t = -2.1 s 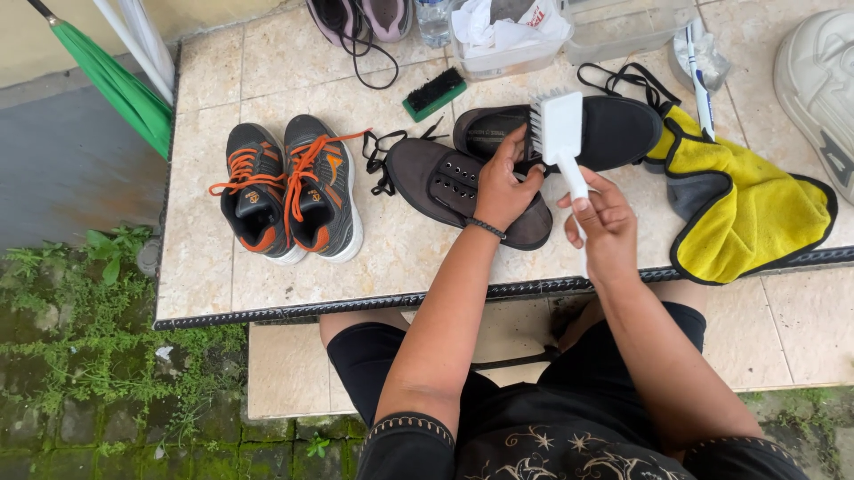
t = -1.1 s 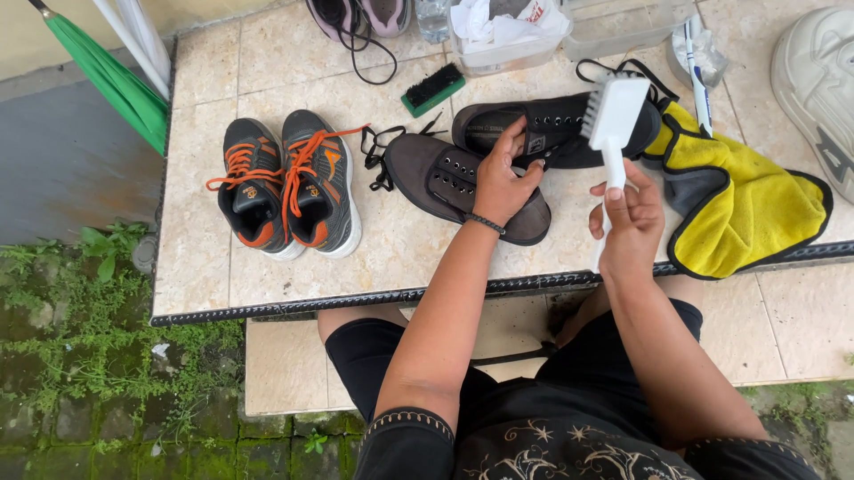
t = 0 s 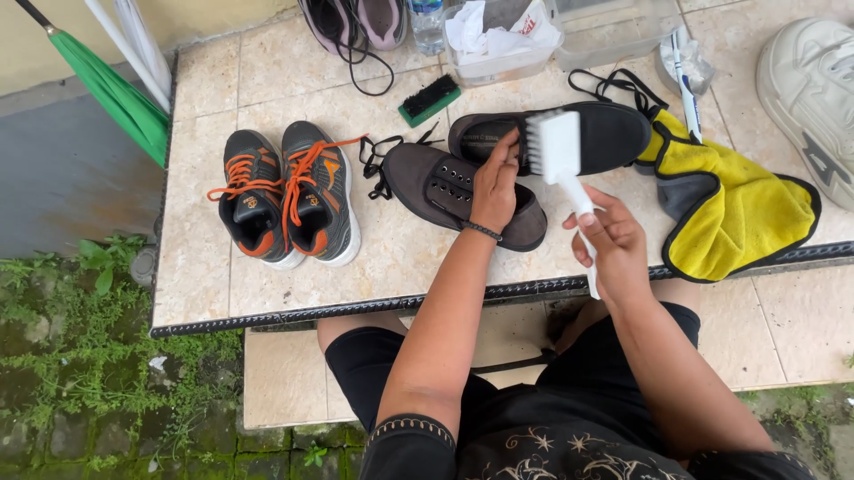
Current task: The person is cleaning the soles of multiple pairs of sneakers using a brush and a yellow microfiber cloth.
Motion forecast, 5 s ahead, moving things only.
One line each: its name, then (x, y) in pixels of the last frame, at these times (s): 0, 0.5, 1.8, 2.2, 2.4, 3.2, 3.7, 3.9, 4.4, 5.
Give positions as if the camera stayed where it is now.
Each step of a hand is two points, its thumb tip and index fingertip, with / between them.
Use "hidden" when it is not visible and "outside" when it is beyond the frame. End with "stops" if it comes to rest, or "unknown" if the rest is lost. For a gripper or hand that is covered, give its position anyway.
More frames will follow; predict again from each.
white long-handled scrub brush: (566, 179) (580, 177) (590, 172) (599, 164) (562, 182) (560, 188) (606, 165) (588, 156) (627, 167) (628, 165)
black canvas sneaker without laces: (584, 137) (536, 139) (545, 142) (549, 140) (581, 140) (574, 146) (539, 143) (536, 144) (545, 142) (548, 140)
left hand: (511, 157)/(514, 125) (501, 152)/(515, 126) (496, 153)/(513, 131) (494, 154)/(513, 133) (494, 150)/(514, 131) (489, 146)/(507, 136) (515, 153)/(515, 161) (518, 156)/(512, 166) (525, 171)/(489, 135) (531, 171)/(494, 132)
right hand: (585, 213)/(585, 190) (592, 215)/(594, 190) (600, 208)/(604, 186) (602, 204)/(605, 180) (576, 214)/(575, 191) (584, 221)/(578, 195) (617, 211)/(620, 183) (604, 202)/(606, 170) (634, 208)/(639, 180) (634, 209)/(643, 179)

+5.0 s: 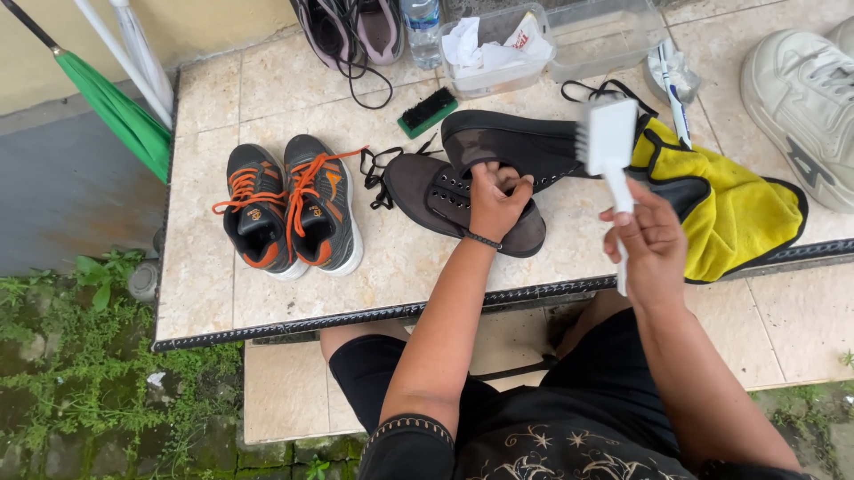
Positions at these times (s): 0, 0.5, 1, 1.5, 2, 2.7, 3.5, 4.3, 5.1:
white long-handled scrub brush: (612, 169) (648, 107) (614, 40) (626, 22) (618, 15) (505, 139) (560, 123) (604, 141) (591, 159)
black canvas sneaker without laces: (538, 148) (536, 141) (536, 143) (536, 141) (534, 146) (538, 155) (545, 153) (523, 157) (528, 140)
left hand: (522, 178)/(485, 141) (521, 168)/(499, 154) (516, 161)/(493, 144) (513, 158)/(488, 149) (450, 153)/(477, 145) (456, 157)/(480, 134) (477, 164)/(514, 144) (480, 175)/(512, 149) (493, 177)/(515, 191)
right hand: (621, 212)/(628, 182) (654, 143)/(659, 112) (624, 60)/(627, 35) (631, 46)/(637, 20) (627, 50)/(631, 19) (542, 152)/(526, 130) (604, 151)/(586, 117) (654, 160)/(640, 134) (641, 185)/(625, 153)

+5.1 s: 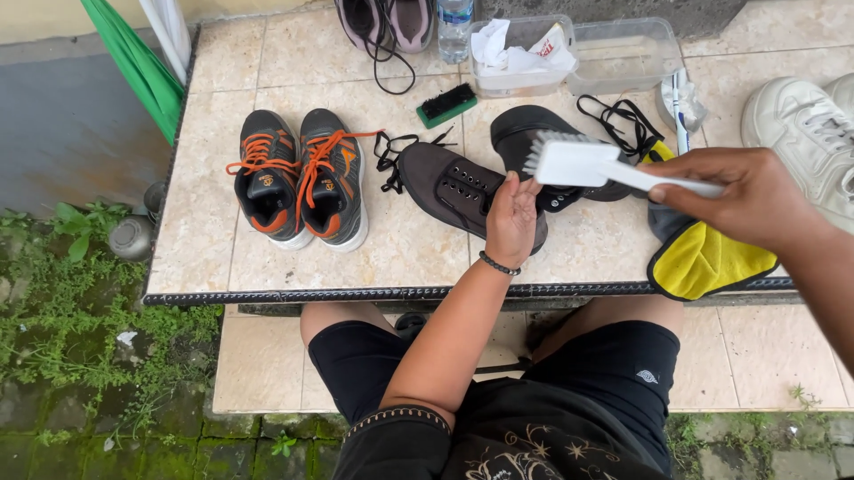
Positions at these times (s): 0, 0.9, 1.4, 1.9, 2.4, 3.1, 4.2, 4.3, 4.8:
white long-handled scrub brush: (612, 169) (615, 178) (619, 150) (620, 165) (605, 168) (632, 181) (620, 181) (643, 181) (570, 166)
black canvas sneaker without laces: (550, 144) (547, 147) (551, 166) (553, 168) (565, 181) (555, 166) (550, 169) (559, 166) (573, 178)
left hand: (510, 176)/(531, 192) (514, 190)/(532, 188) (539, 175)/(547, 171) (540, 182)/(532, 155) (547, 185)/(560, 181) (542, 184)/(544, 160) (550, 191)/(558, 206) (548, 190)/(558, 175) (552, 189)/(565, 185)
right hand: (657, 200)/(646, 168) (665, 205)/(649, 178) (659, 186)/(652, 181) (656, 198)/(653, 185) (637, 203)/(637, 189) (660, 220)/(661, 209) (647, 221)/(645, 208) (670, 221)/(670, 211) (601, 204)/(603, 187)

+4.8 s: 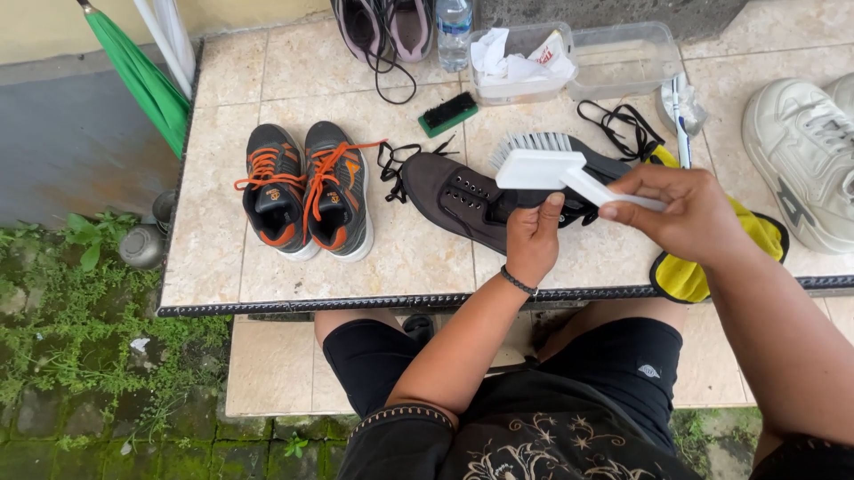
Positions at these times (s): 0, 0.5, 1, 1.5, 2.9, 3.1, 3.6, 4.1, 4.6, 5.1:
white long-handled scrub brush: (574, 176) (655, 184) (561, 171) (635, 181) (583, 177) (546, 166) (649, 198) (591, 191) (593, 195) (665, 222)
black canvas sneaker without laces: (576, 187) (559, 174) (576, 165) (553, 173) (546, 189) (553, 183) (547, 181) (538, 187) (545, 197) (554, 190)
left hand: (556, 198)/(569, 194) (545, 197)/(545, 170) (550, 196)/(558, 179) (536, 191)/(533, 163) (524, 192)/(510, 159) (524, 187)/(521, 162) (507, 198)/(510, 171) (508, 206)/(513, 181) (525, 211)/(514, 174) (511, 207)/(525, 205)
right hand: (605, 214)/(607, 196) (691, 223)/(689, 208) (596, 200)/(595, 188) (666, 213)/(665, 198) (608, 211)/(609, 203) (576, 201)/(575, 186) (675, 224)/(671, 219) (616, 219)/(606, 196) (619, 236)/(615, 202) (676, 245)/(678, 225)

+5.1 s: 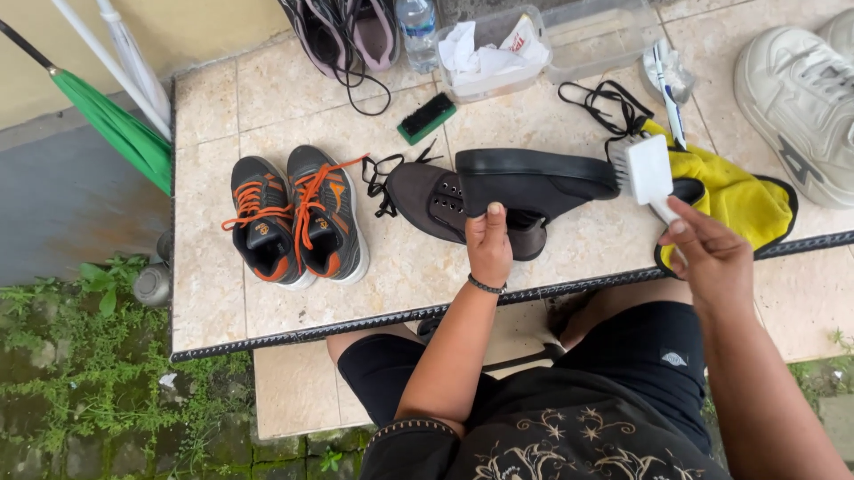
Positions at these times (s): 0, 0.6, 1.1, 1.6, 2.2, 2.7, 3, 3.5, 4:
white long-handled scrub brush: (658, 200) (644, 214) (578, 207) (594, 207) (660, 201) (646, 210) (603, 169) (640, 192) (666, 221)
black canvas sneaker without laces: (536, 183) (538, 187) (523, 191) (525, 189) (521, 156) (518, 150) (522, 156) (524, 159) (519, 151)
left hand: (494, 207)/(509, 202) (501, 213)/(486, 179) (499, 217)/(491, 184) (502, 211)/(493, 181) (464, 164)/(465, 147) (451, 147)/(459, 154) (460, 159)/(471, 157) (461, 166)/(466, 147) (456, 151)/(465, 150)
right hand: (671, 224)/(672, 201) (665, 240)/(663, 217) (606, 241)/(596, 213) (615, 237)/(613, 210) (674, 225)/(676, 199) (660, 234)/(659, 209) (625, 193)/(620, 164) (663, 222)/(656, 192) (682, 249)/(679, 224)

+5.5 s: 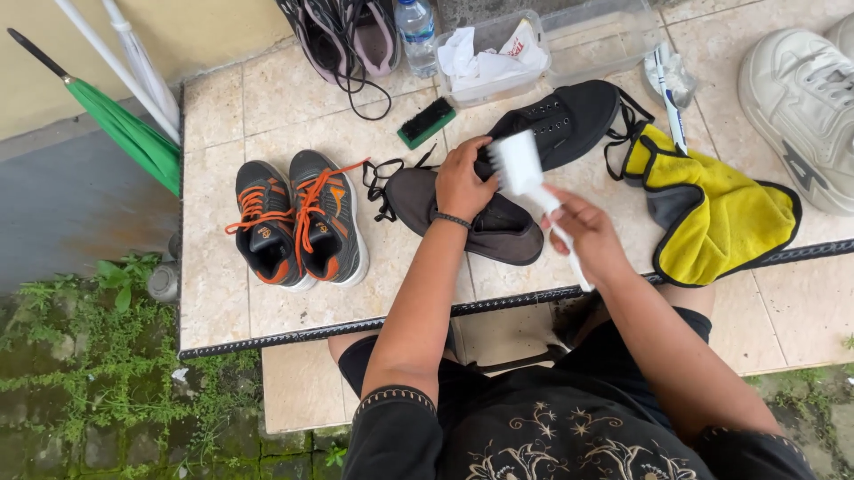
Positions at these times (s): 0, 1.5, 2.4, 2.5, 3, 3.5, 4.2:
white long-handled scrub brush: (535, 191) (599, 168) (546, 195) (574, 180) (586, 199) (598, 197) (598, 198)
black canvas sneaker without laces: (554, 128) (548, 130) (544, 125) (536, 137) (548, 130) stops
left hand: (498, 175)/(488, 139) (493, 158)/(486, 150) (479, 149)/(475, 149) (485, 152)/(483, 152) (501, 151)/(507, 146) (526, 128)/(512, 129) (546, 150)/(523, 130)
right hand: (558, 212)/(548, 188) (608, 193)/(607, 168) (568, 221)/(559, 197) (591, 206)/(585, 179) (599, 226)/(592, 209) (603, 222)/(591, 218) (602, 222)/(591, 218)

